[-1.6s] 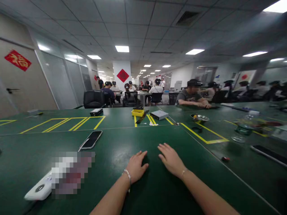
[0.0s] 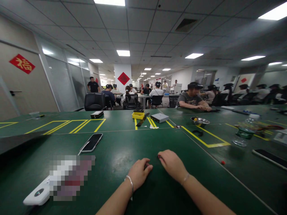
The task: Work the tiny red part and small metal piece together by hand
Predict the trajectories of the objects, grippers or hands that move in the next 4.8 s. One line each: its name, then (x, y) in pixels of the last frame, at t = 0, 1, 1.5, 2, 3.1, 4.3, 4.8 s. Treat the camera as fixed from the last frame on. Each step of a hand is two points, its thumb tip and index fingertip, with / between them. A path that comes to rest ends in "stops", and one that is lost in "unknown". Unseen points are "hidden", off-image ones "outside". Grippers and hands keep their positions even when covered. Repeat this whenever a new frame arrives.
tiny red part: (223, 162) hidden hidden (153, 156) (150, 157) stops
small metal piece: (159, 156) (146, 158) (145, 158) (144, 157) (145, 158) stops
left hand: (150, 166)/(150, 162) (145, 156)/(148, 160) (143, 154)/(147, 160) (146, 158)/(146, 158) (145, 158)/(145, 157) (146, 160)/(145, 157) (146, 162)/(145, 157)
right hand: (163, 158)/(160, 157) (216, 161)/(215, 162) (169, 149)/(169, 149) (154, 154)/(153, 155) (150, 161)/(150, 156) stops

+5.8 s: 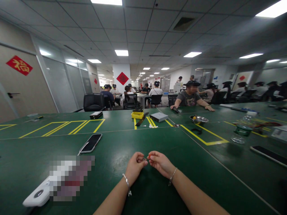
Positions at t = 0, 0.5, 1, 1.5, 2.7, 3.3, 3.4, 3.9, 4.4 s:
left hand: (147, 162)/(144, 157) (143, 156)/(144, 155) (143, 155)/(144, 157) (146, 160)/(141, 158) (146, 162)/(142, 158) (141, 153)/(144, 156) (140, 153)/(144, 156) (146, 159)/(144, 154) (145, 161)/(143, 157)

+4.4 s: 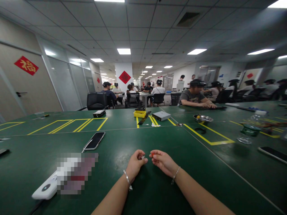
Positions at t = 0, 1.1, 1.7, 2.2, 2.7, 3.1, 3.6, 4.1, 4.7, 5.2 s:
tiny red part: (152, 155) (154, 153) (152, 154) (153, 155) (152, 155) hidden hidden hidden hidden (225, 158)
small metal piece: (143, 157) (147, 157) (143, 153) (142, 154) (148, 158) (147, 159) (144, 159) (171, 143) (199, 151) (226, 158)
left hand: (148, 160)/(145, 155) (147, 156)/(145, 156) (144, 154)/(145, 152) (144, 153)/(144, 152) (149, 161)/(150, 156) (149, 160)/(149, 159) (147, 158)/(147, 158) (146, 159)/(144, 151) (144, 159)/(144, 154) (149, 167)/(150, 155)
right hand: (153, 156)/(153, 153) (156, 150)/(154, 154) (154, 155)/(154, 153) (154, 155)/(153, 153) (153, 153)/(152, 153) (148, 156)/(148, 156) (148, 156)/(145, 156) (172, 144)/(172, 143) (229, 153)/(229, 154) (152, 165)/(149, 155)

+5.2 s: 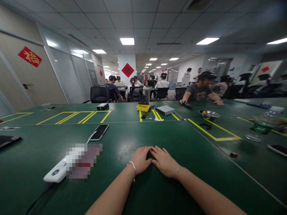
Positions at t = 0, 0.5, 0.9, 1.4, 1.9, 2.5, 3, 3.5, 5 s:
tiny red part: (236, 155) (236, 155) (236, 155) (236, 155) (236, 155) (236, 155) (236, 155) hidden (152, 139)
small metal piece: (232, 154) hidden hidden hidden hidden hidden hidden hidden (147, 142)
left hand: (151, 159)/(153, 148) (151, 158)/(152, 150) (149, 154)/(152, 150) (154, 155)/(152, 146) (151, 148)/(149, 144) (150, 147)/(151, 150) (148, 149)/(150, 145) (147, 146)/(146, 143) (147, 144)/(148, 143)
right hand: (155, 157)/(152, 148) (231, 155)/(230, 149) (227, 152)/(226, 148) (226, 150)/(226, 147) (220, 143)/(220, 142) (150, 151)/(149, 150) (170, 141)/(168, 136) (220, 149)/(220, 152) (154, 142)/(153, 140)

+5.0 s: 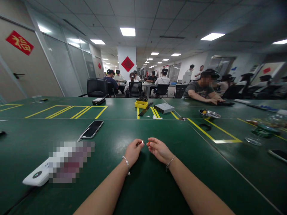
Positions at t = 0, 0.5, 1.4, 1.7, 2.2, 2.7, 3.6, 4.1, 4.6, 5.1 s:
tiny red part: (148, 144) (148, 143) (147, 144) (147, 143) (147, 144) hidden hidden (232, 154) stops
small metal piece: (143, 142) (144, 143) (145, 144) (144, 145) (144, 146) (172, 134) (211, 148) (239, 158) hidden hidden
left hand: (143, 144)/(144, 144) (144, 145)/(144, 144) (145, 146)/(144, 145) (144, 147)/(144, 146) (143, 146)/(143, 146) (145, 148)/(144, 140) (146, 152)/(146, 147) stops
right hand: (150, 143)/(150, 141) (149, 144)/(149, 142) (147, 141)/(146, 143) (150, 140)/(145, 142) (149, 142)/(144, 142) (172, 133)/(171, 131) (223, 149)/(229, 149) (155, 151)/(152, 144) (224, 151)/(233, 154) unknown

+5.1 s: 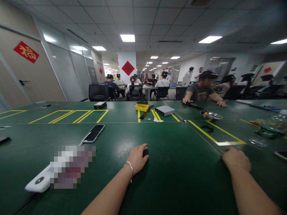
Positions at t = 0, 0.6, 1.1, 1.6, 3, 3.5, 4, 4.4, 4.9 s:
tiny red part: (234, 157) (234, 157) (234, 157) hidden (152, 149) (152, 148) (153, 148) (151, 149) (149, 149)
small metal piece: hidden (163, 146) (155, 147) (148, 149) stops
left hand: (147, 156)/(148, 145) (149, 152)/(151, 151) (151, 154)/(151, 159) (149, 151)/(148, 149) (148, 151)/(148, 148) (146, 146)/(148, 150) (147, 153)/(147, 149) stops

